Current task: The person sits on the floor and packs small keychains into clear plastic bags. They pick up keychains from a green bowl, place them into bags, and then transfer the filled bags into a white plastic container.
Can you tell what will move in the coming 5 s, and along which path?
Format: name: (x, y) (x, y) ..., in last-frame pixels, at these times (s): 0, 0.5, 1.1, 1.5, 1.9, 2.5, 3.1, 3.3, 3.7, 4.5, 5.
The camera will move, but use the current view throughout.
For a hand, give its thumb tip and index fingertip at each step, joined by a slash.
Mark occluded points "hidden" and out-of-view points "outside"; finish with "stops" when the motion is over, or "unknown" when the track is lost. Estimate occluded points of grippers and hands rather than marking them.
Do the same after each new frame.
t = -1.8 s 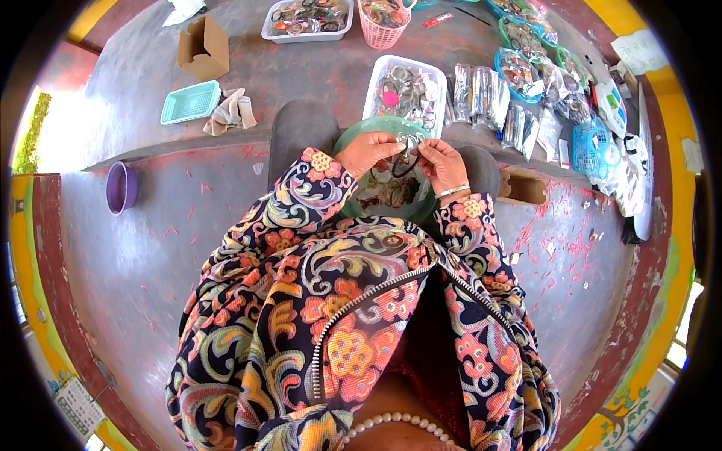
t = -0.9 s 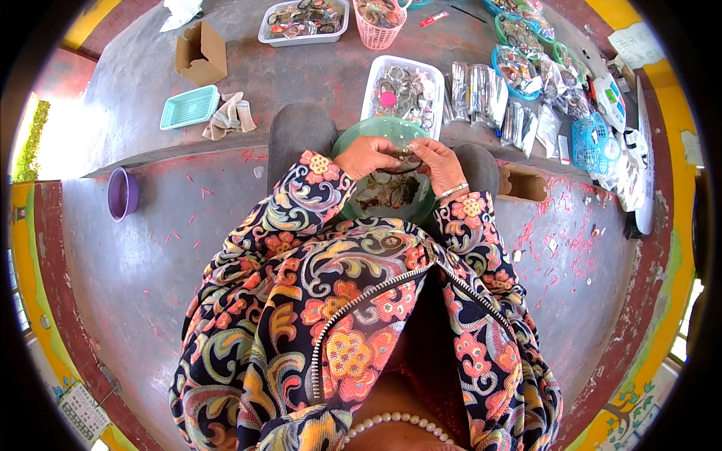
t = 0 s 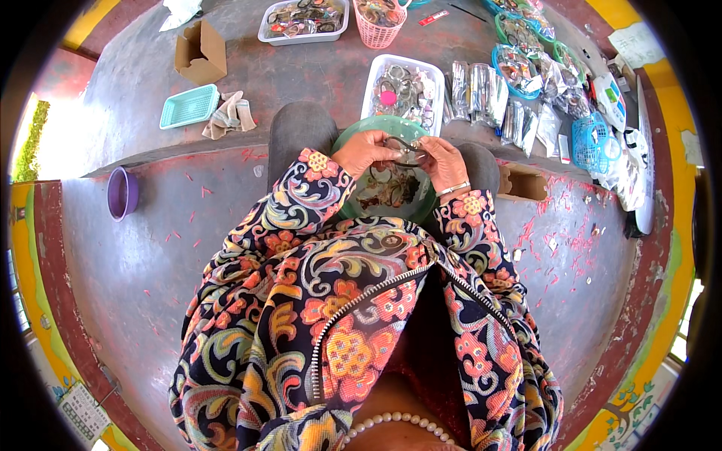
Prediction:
clear bag with black loop keychain: (405, 151) (401, 152) (402, 145) (402, 139) (401, 134) (397, 135) (401, 144) (399, 142) (392, 135) (392, 74) (392, 74)
left hand: (395, 154)/(397, 147) (393, 154)/(396, 150) (391, 143)/(396, 141) (395, 143)/(398, 147) (386, 131)/(391, 134) (389, 139)/(395, 141) (392, 132)/(401, 143) (386, 130)/(398, 139) (375, 122)/(390, 130) (384, 126)/(396, 143) (370, 119)/(384, 133)
right hand: (424, 141)/(421, 141) (410, 152)/(409, 146) (424, 141)/(420, 140) (427, 139)/(425, 141) (427, 140)/(423, 140) (414, 144)/(412, 143) (411, 148)/(410, 150) (413, 143)/(411, 147) (411, 151)/(409, 152) (428, 84)/(426, 88) (448, 121)/(441, 116)

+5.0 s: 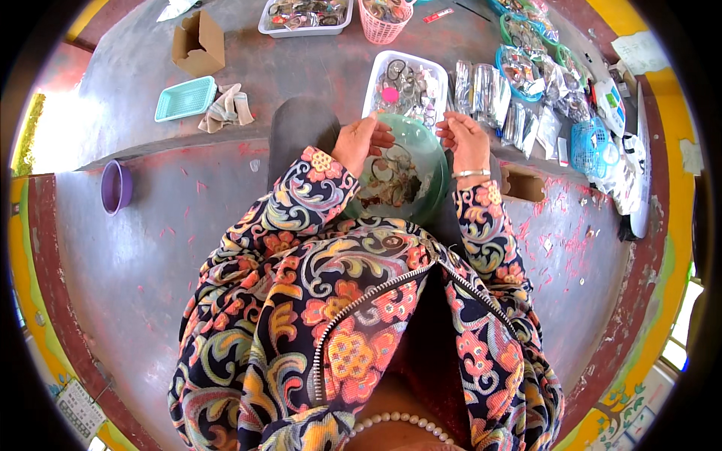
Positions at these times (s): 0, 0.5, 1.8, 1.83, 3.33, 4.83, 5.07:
small bag with solid black accessory: hidden hidden (408, 143) (406, 144) (398, 143) (430, 121) hidden
left hand: (373, 116)/(387, 130) (370, 112)/(381, 126) (390, 122)/(398, 134) (392, 124)/(399, 136) (383, 126)/(389, 132) (403, 215)/(394, 216) (405, 208)/(396, 218)
right hand: (452, 121)/(445, 116) (414, 188)/(409, 178) (419, 155)/(419, 155) (416, 155)/(417, 155) (410, 157)/(411, 162) (439, 116)/(440, 117) (435, 125)/(434, 124)

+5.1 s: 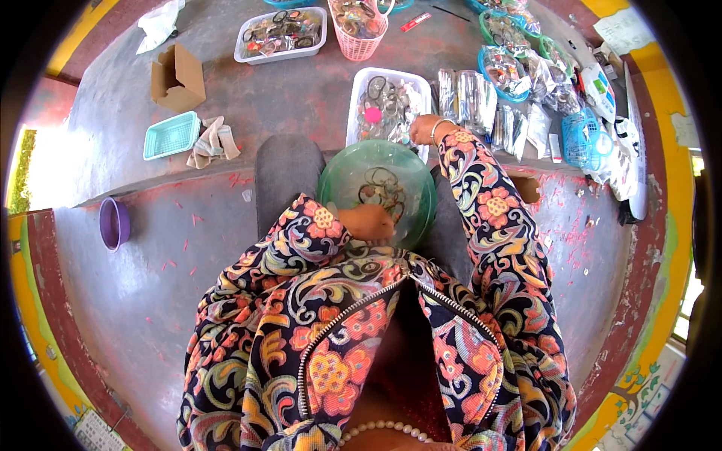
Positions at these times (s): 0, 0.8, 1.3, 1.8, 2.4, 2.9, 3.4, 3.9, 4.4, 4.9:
left hand: (391, 231)/(384, 242) (341, 142)/(353, 157) (353, 148)/(361, 162) (355, 150)/(362, 163) (372, 162)/(383, 176) (375, 168)/(378, 176) (372, 167)/(376, 167) (372, 165)/(378, 171) (365, 159)/(373, 164) (373, 172)/(378, 170)
right hand: (417, 141)/(416, 139) (405, 157)/(403, 152) (387, 187)/(392, 180) (389, 191)/(393, 189) (402, 171)/(401, 175) (397, 167)/(394, 168) (408, 160)/(404, 159) (405, 161)/(400, 162) (404, 161)/(399, 161) (399, 165)/(397, 164)

